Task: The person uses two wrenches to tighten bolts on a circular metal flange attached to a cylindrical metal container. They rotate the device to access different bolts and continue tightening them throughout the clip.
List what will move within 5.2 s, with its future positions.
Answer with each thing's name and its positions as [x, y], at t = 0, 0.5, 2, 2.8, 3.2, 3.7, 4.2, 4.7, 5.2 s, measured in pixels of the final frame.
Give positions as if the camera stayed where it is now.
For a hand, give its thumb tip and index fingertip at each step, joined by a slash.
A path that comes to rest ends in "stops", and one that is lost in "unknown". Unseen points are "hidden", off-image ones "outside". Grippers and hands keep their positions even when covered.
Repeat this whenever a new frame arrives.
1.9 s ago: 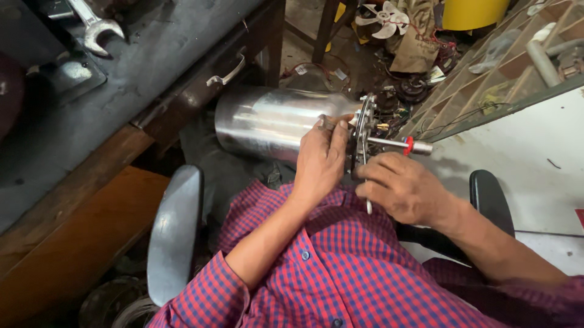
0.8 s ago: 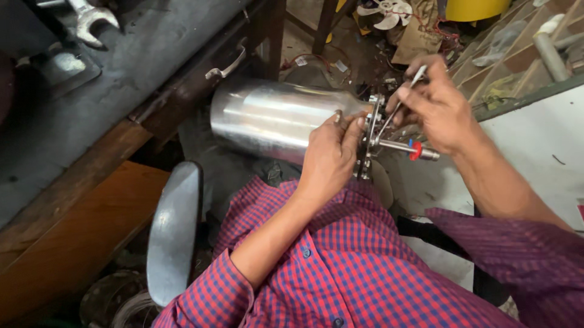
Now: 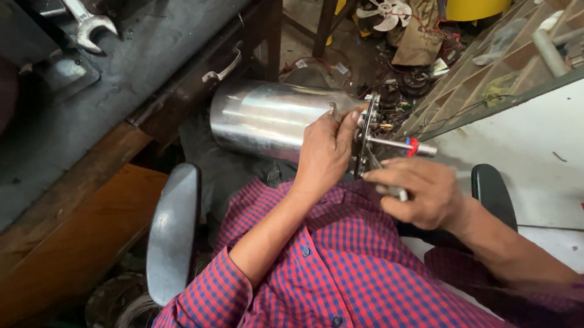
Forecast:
long silver wrench: [385, 177] [385, 171] [346, 130] [388, 149] [382, 138] [376, 126] [389, 141] [366, 140] [390, 144]
small open-ended wrench: [334, 112] [335, 111] [327, 92] [322, 107] [321, 120] [324, 126] [324, 125] [323, 132] [326, 134]
left hand: [354, 112]/[356, 115] [353, 109]/[357, 109] [340, 95]/[334, 119] [340, 113]/[346, 118] [338, 126]/[339, 129] [339, 134]/[339, 142] [340, 138]/[345, 135] [338, 144]/[343, 142] [341, 147]/[344, 144]
right hand: [374, 196]/[386, 198] [375, 189]/[386, 195] [338, 130]/[344, 118] [393, 152]/[404, 140] [350, 167]/[348, 151] [381, 110]/[384, 104] [398, 133]/[406, 127] [356, 151]/[358, 137] [409, 128]/[411, 123]

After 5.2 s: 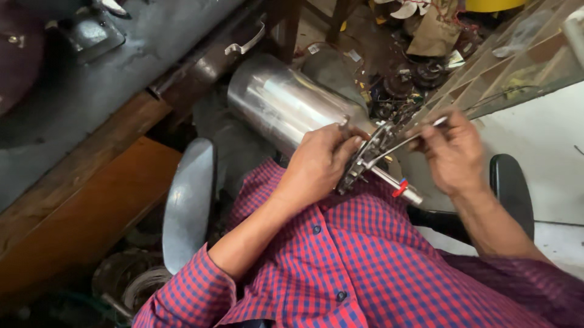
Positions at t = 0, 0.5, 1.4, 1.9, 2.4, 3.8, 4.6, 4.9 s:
long silver wrench: [406, 142] [387, 153] [424, 128] hidden hidden hidden [374, 147] [402, 128]
left hand: [358, 140]/[360, 136] [354, 136]/[358, 133] [361, 131]/[368, 126] [355, 133]/[359, 130] [354, 131]/[360, 129] [360, 133]/[363, 130] [360, 135]/[369, 128] [362, 139]/[370, 130]
right hand: [428, 127]/[431, 122] [377, 160]/[379, 149] [445, 109]/[451, 111] [374, 164]/[379, 149] [370, 165]/[366, 158] [379, 169]/[387, 154] [382, 151]/[391, 143] [419, 110]/[416, 112]

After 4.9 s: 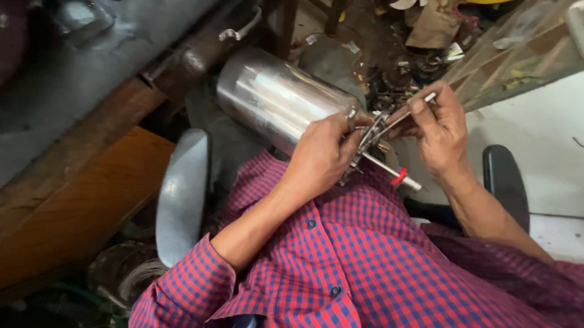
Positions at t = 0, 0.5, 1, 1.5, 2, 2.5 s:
long silver wrench: [401, 118] [399, 144] [400, 136] [403, 115] [371, 148] [373, 144]
right hand: [419, 99]/[416, 102] [394, 144]/[408, 135] [387, 140]/[396, 126] [413, 101]/[418, 102] [375, 154]/[385, 141] [369, 149]/[380, 135]

